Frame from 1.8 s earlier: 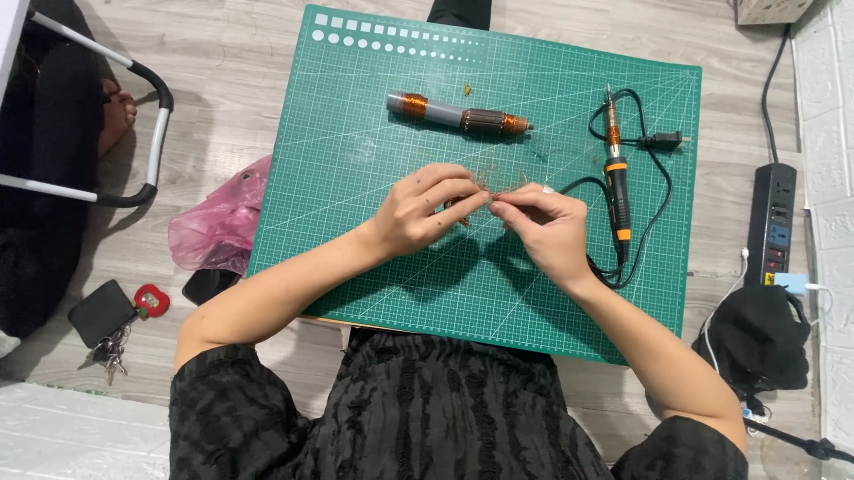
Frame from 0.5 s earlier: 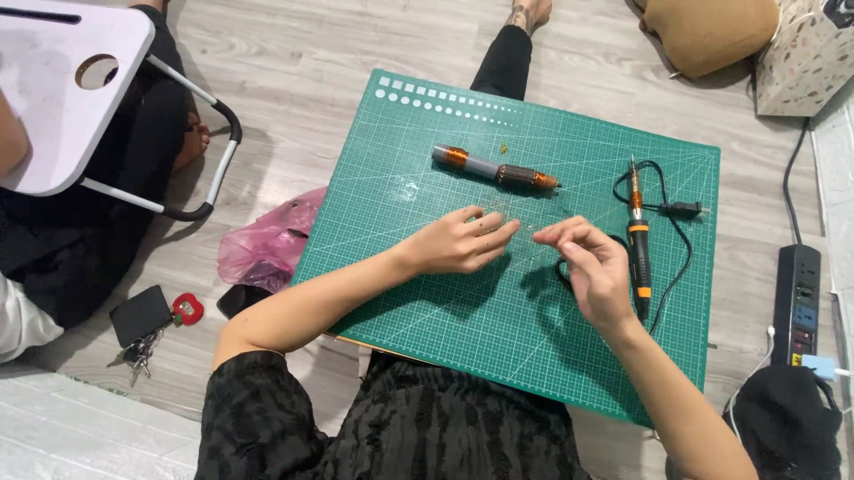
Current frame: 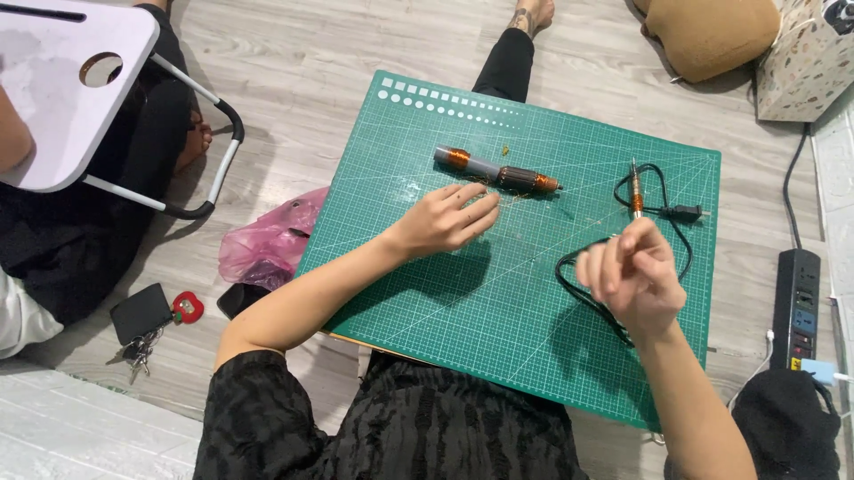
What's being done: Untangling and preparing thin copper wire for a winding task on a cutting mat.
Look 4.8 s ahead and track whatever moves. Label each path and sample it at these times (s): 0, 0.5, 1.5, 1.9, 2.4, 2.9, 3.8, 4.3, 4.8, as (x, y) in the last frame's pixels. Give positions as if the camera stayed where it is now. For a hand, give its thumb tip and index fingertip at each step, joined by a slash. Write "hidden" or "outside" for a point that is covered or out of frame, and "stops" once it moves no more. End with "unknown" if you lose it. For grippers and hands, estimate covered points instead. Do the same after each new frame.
tangled bundle of thin copper wire: (496, 200) (480, 169) (448, 134) hidden hidden hidden (486, 233) (481, 204) (399, 124)
left hand: (492, 209)/(498, 206) (477, 192)/(489, 188) (451, 149)/(456, 144) (424, 138)/(438, 136) (408, 129)/(419, 124) (419, 151)/(430, 154) (492, 242)/(513, 232) (483, 206)/(496, 186) (394, 121)/(391, 108)
right hand: (641, 258)/(625, 248) (665, 253)/(659, 212) (708, 278)/(696, 295) (707, 251)/(692, 178) (712, 203)/(707, 170) (674, 208)/(672, 187) (553, 248)/(534, 223) (571, 241)/(575, 200) (653, 226)/(630, 220)

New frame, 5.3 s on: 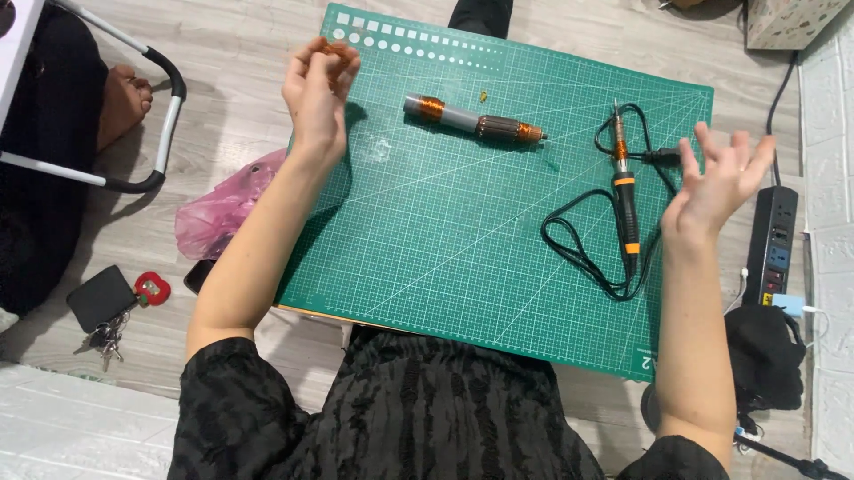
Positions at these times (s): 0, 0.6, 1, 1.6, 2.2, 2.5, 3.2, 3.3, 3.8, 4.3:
tangled bundle of thin copper wire: (339, 55) (498, 204) (497, 212) (495, 201) (492, 199) (502, 197) (499, 189) (500, 189) (498, 193) (495, 196)
left hand: (331, 56)/(323, 37) (492, 198)/(501, 183) (491, 207)/(494, 200) (493, 198)/(488, 188) (487, 191)/(490, 181) (493, 201)/(498, 183) (490, 191)/(493, 177) (484, 187)/(490, 182) (491, 201)/(497, 186) (493, 204)/(487, 169)
right hand: (714, 152)/(768, 139) (526, 210)/(531, 173) (513, 221)/(516, 214) (513, 210)/(511, 205) (515, 205)/(509, 201) (517, 206)/(527, 189) (524, 201)/(534, 193) (525, 200)/(537, 193) (519, 201)/(534, 210) (512, 207)/(534, 212)

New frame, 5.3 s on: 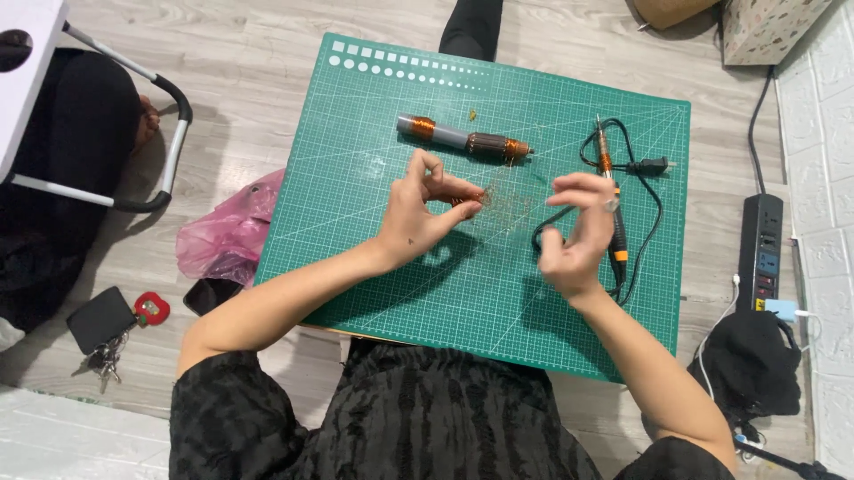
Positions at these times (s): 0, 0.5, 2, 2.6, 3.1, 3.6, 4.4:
tangled bundle of thin copper wire: (486, 203) (485, 196) (322, 95) (464, 194) (467, 212) stops
left hand: (476, 201)/(440, 181) (477, 196)/(460, 211) (333, 117)/(333, 87) (466, 202)/(477, 195) (472, 207)/(474, 197) (475, 214)/(470, 206) (475, 213)/(475, 204)
right hand: (553, 225)/(550, 206) (479, 260)/(482, 262) (825, 174)/(807, 169) (508, 211)/(508, 180) (515, 216)/(508, 214) (516, 213)/(497, 219) (513, 215)/(501, 222)

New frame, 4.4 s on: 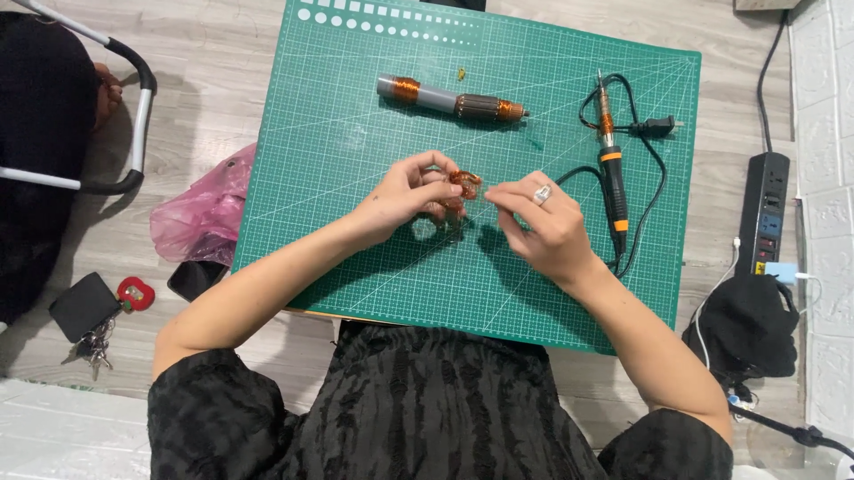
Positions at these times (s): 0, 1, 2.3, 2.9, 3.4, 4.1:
tangled bundle of thin copper wire: (458, 192) (460, 209) (452, 198) (417, 156) (335, 70) (213, 10)
left hand: (461, 190)/(461, 179) (460, 213)/(469, 194) (462, 192)/(471, 170) (427, 143)/(426, 118) (332, 61)/(322, 38) outside
right hand: (502, 192)/(489, 200) (503, 198)/(489, 217) (483, 227)/(481, 227) (479, 257)/(477, 260) (510, 217)/(538, 244) (704, 245)/(719, 258)

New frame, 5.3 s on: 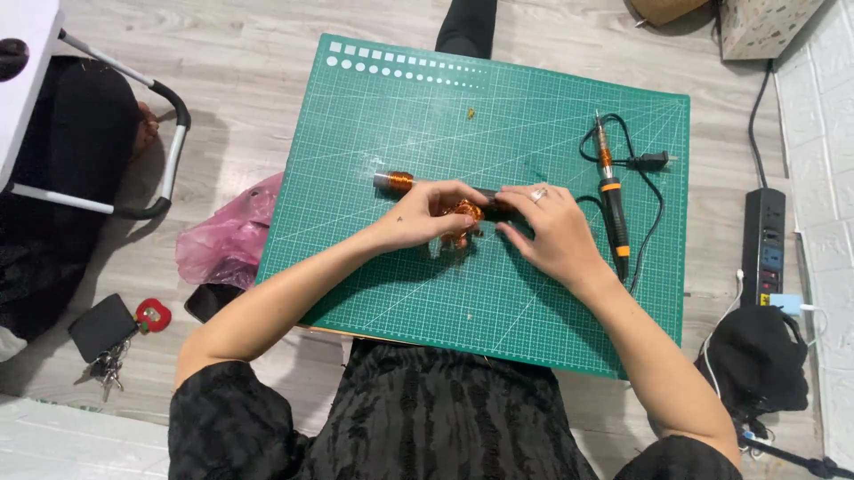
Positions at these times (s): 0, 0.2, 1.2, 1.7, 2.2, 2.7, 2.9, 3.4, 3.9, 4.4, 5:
tangled bundle of thin copper wire: (463, 221) (445, 212) (477, 172) (485, 174) (491, 178) (487, 177) (486, 176) (482, 172) (466, 186) (471, 193) (477, 195)
grey cylindrical tool with copper windings: (451, 193) (451, 191) (485, 156) (489, 158) (492, 157) (489, 156) (489, 156) (481, 162) (466, 177) stops
left hand: (468, 219)/(486, 201) (447, 206)/(466, 195) (480, 160)/(495, 144) (485, 171)/(510, 150) (490, 175)/(513, 159) (486, 173)/(511, 159) (485, 173)/(510, 160) (486, 161)/(505, 143) (468, 163)/(480, 154) (471, 178)/(485, 161) (489, 194)/(497, 164)
right hand: (500, 222)/(498, 196) (506, 209)/(503, 197) (538, 180)/(541, 169) (583, 187)/(569, 177) (727, 179)/(717, 165) (556, 203)/(554, 192) (554, 215)/(545, 216) (521, 223)/(519, 214) (525, 215)/(514, 208) (527, 209)/(519, 203) (516, 209)/(512, 210)

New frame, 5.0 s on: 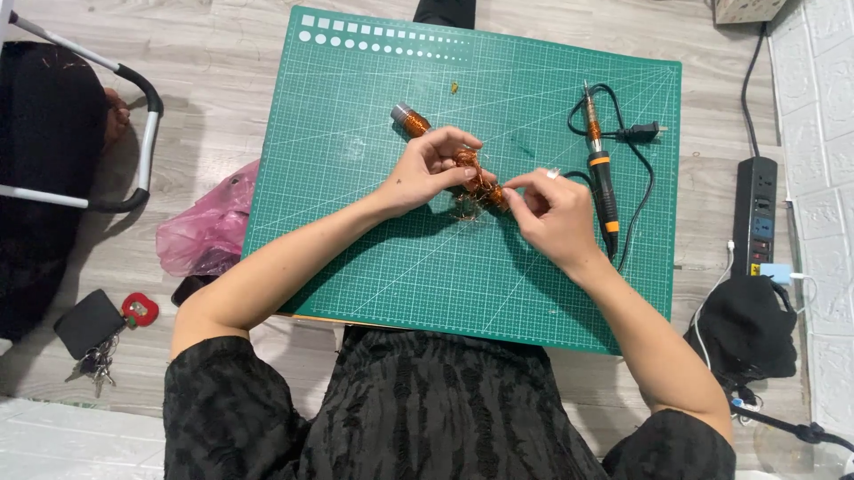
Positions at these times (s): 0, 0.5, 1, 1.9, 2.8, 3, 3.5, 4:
tangled bundle of thin copper wire: (468, 176) (470, 176) (472, 177) (503, 192) (485, 316) stops
grey cylindrical tool with copper windings: (454, 164) (455, 164) (455, 161) (468, 145) (461, 150) (453, 149) (452, 127) (453, 76)
left hand: (480, 174)/(488, 143) (483, 177)/(487, 150) (479, 175)/(485, 148) (491, 187)/(513, 158) (489, 179)/(500, 157) (475, 170)/(489, 146) (473, 141)/(470, 115) (477, 78)/(465, 58)
right hand: (509, 189)/(505, 190) (494, 191)/(495, 194) (491, 184)/(491, 186) (544, 179)/(529, 182) (510, 291)/(500, 294) stops

